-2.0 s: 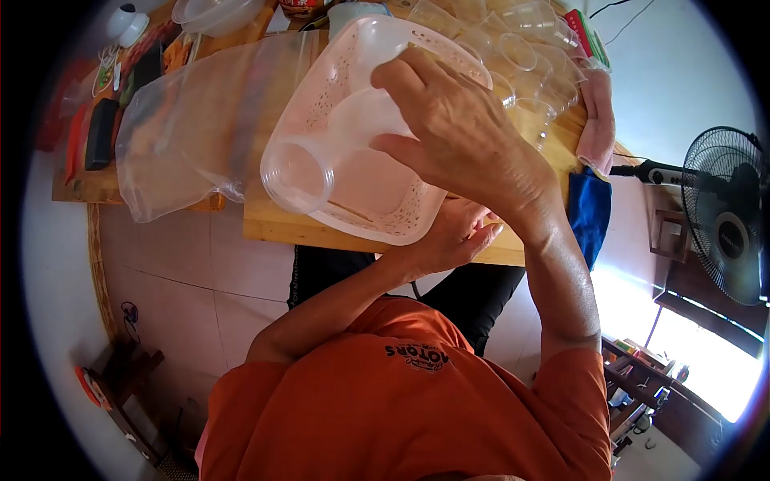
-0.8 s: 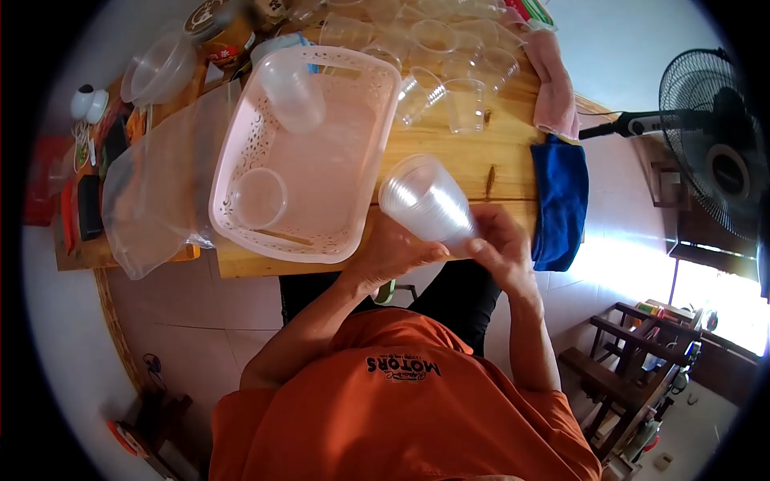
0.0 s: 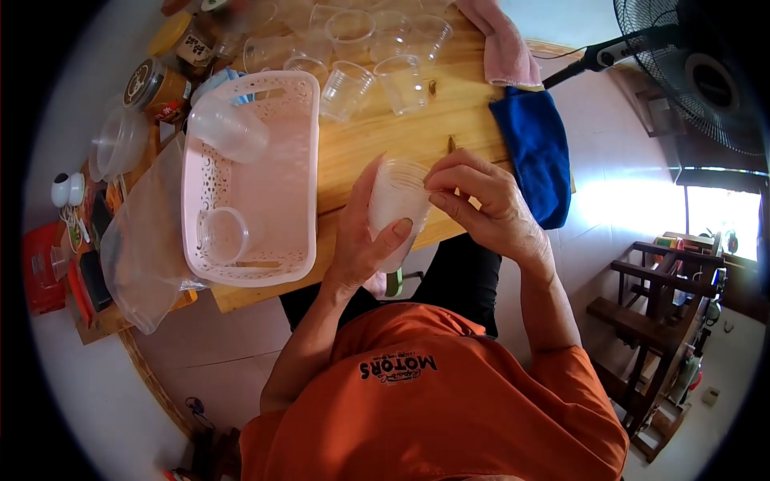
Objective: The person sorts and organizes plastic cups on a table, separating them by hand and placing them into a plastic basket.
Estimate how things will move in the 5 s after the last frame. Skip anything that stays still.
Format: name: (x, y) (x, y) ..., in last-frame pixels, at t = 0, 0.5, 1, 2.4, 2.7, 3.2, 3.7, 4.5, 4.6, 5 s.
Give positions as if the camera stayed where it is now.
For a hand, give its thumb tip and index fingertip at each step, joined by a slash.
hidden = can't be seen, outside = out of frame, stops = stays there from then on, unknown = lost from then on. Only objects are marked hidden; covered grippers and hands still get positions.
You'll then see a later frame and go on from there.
clear plastic cup: hidden hidden hidden hidden (424, 155) (399, 13) (465, 152) stops
clear plastic cup: hidden hidden hidden hidden hidden hidden hidden (441, 123) (453, 101) (492, 57)
left hand: (411, 224)/(380, 158) (413, 224)/(389, 165) (417, 220)/(392, 163) (417, 226)/(395, 173) stops
right hand: (435, 195)/(430, 187) (433, 195)/(431, 193) (438, 188)/(435, 185) (430, 210)/(431, 204) (458, 147)/(457, 153) (455, 69)/(450, 56) (422, 203)/(425, 200) (480, 112)/(470, 122) (501, 93)/(483, 99) (542, 60)/(523, 60)

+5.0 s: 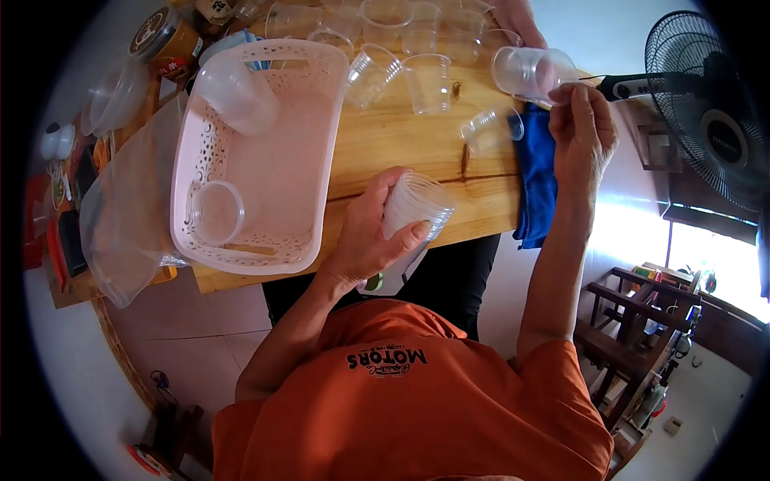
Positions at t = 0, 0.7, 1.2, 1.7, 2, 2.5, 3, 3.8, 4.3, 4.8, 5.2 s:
clear plastic cup: (491, 129) (485, 87) (464, 54) stops
clear plastic cup: (533, 75) (482, 137) (481, 85) stops
clear plastic cup: hidden hidden hidden hidden hidden (442, 164) outside (459, 1) stops
clear plastic cup: hidden hidden hidden hidden hidden hidden hidden hidden (454, 98) outside outside
right hand: (581, 89)/(562, 85) (504, 167)/(501, 163) (499, 152)/(500, 136) (442, 215)/(440, 211) (444, 208)/(443, 204) (481, 144)/(482, 149) (502, 73)/(499, 59) (438, 210)/(439, 206) (502, 88)/(498, 91) (430, 42)/(422, 26) (433, 216)/(431, 212)

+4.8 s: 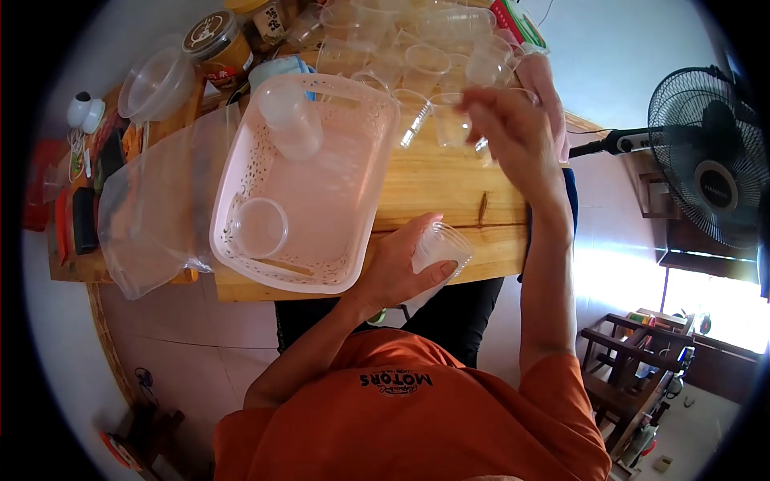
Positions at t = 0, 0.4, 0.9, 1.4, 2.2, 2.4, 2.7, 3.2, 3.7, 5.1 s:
clear plastic cup: hidden hidden hidden hidden hidden (453, 224) (485, 34) (470, 24) (470, 24) hidden
right hand: (474, 109)/(468, 92) (458, 256)/(455, 252) (476, 244)/(476, 241) (453, 262)/(452, 258) (455, 255)/(455, 253) (473, 221)/(477, 221) (534, 55)/(527, 47) (477, 209)/(468, 202) (459, 261)/(459, 258) (450, 272)/(447, 267)

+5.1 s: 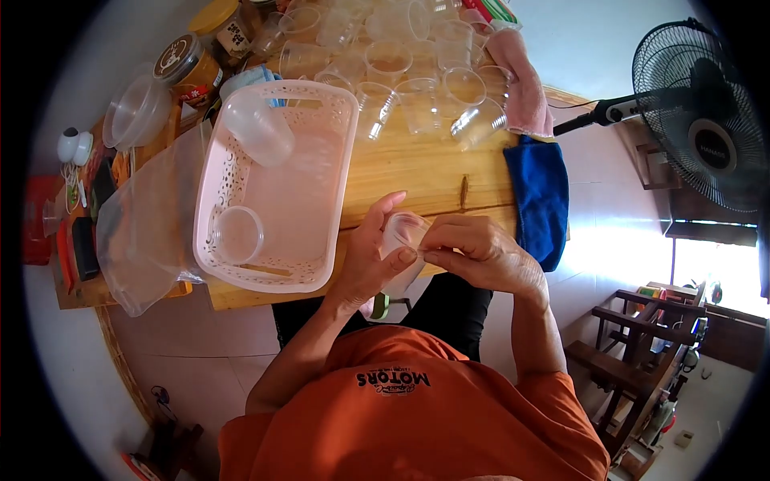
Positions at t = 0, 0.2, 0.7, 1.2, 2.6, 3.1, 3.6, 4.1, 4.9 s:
clear plastic cup: hidden hidden hidden (438, 112) (320, 52) stops
left hand: (418, 253)/(403, 198) (425, 250)/(406, 203) (425, 249)/(409, 203) (427, 251)/(408, 201) (431, 254)/(409, 199) (431, 254)/(408, 197) (428, 249)/(401, 194) (425, 251)/(402, 203) (413, 247)/(411, 212)
right hand: (427, 260)/(423, 255) (427, 251)/(425, 243) (430, 249)/(428, 244) (478, 111)/(469, 113) (433, 255)/(428, 250) (431, 250)/(427, 247) (432, 244)/(426, 244) (433, 240)/(431, 235) (428, 252)/(430, 249)

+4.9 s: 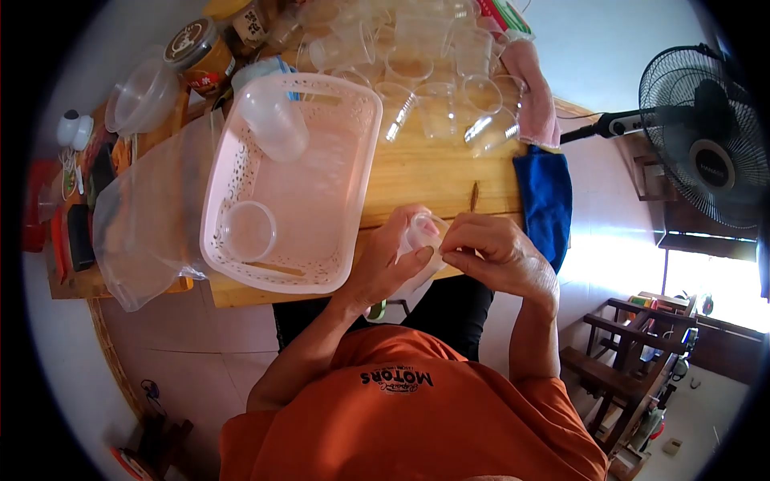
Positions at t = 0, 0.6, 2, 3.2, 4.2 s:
stack of clear plastic cups: (419, 250) (417, 251) (423, 254) (433, 261) (434, 263)
left hand: (430, 251)/(427, 215) (435, 259)/(423, 217) (443, 254)/(429, 214) (441, 247)/(444, 223) (432, 240)/(441, 222)
right hand: (445, 256)/(447, 253) (446, 256)/(448, 251) (460, 246)/(456, 241) (461, 263)/(463, 258) (461, 259)/(456, 251)

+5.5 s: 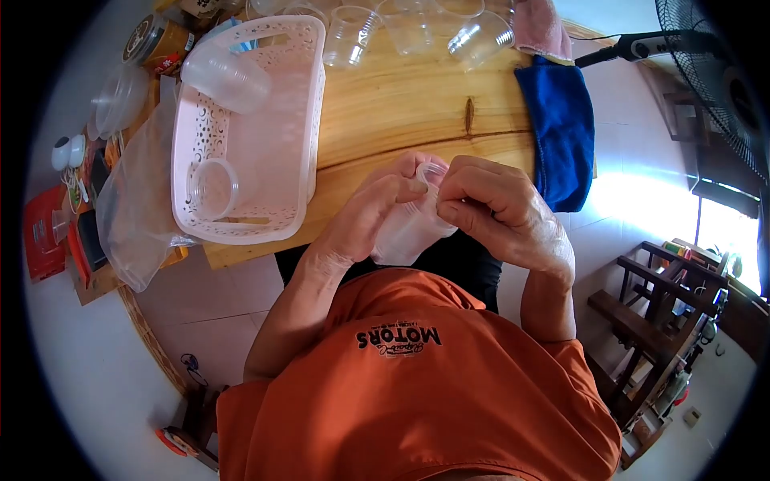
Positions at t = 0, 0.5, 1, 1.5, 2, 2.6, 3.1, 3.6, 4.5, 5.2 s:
stack of clear plastic cups: (413, 219) (415, 217) (413, 220) (406, 234) (392, 233) (386, 214) (393, 215) (383, 208) (387, 206) (417, 173)
clear plastic cup: hidden hidden hidden (477, 86) outside outside stops
clear plastic cup: hidden hidden hidden hidden hidden hidden (407, 166) outside outside outside
left hand: (417, 188)/(448, 168) (432, 203)/(439, 172) (433, 203)/(438, 169) (412, 209)/(430, 178) (397, 183)/(413, 163) (383, 163)/(402, 146) (408, 164)/(407, 125) (391, 171)/(389, 121) (381, 172)/(392, 123) (430, 185)/(422, 149)
right hand: (440, 210)/(452, 207) (441, 214)/(450, 208) (451, 207)/(461, 205) (536, 80)/(539, 90) outside (410, 80)/(405, 81) (432, 152)/(434, 149) outside (417, 198)/(414, 186) (443, 195)/(441, 190)

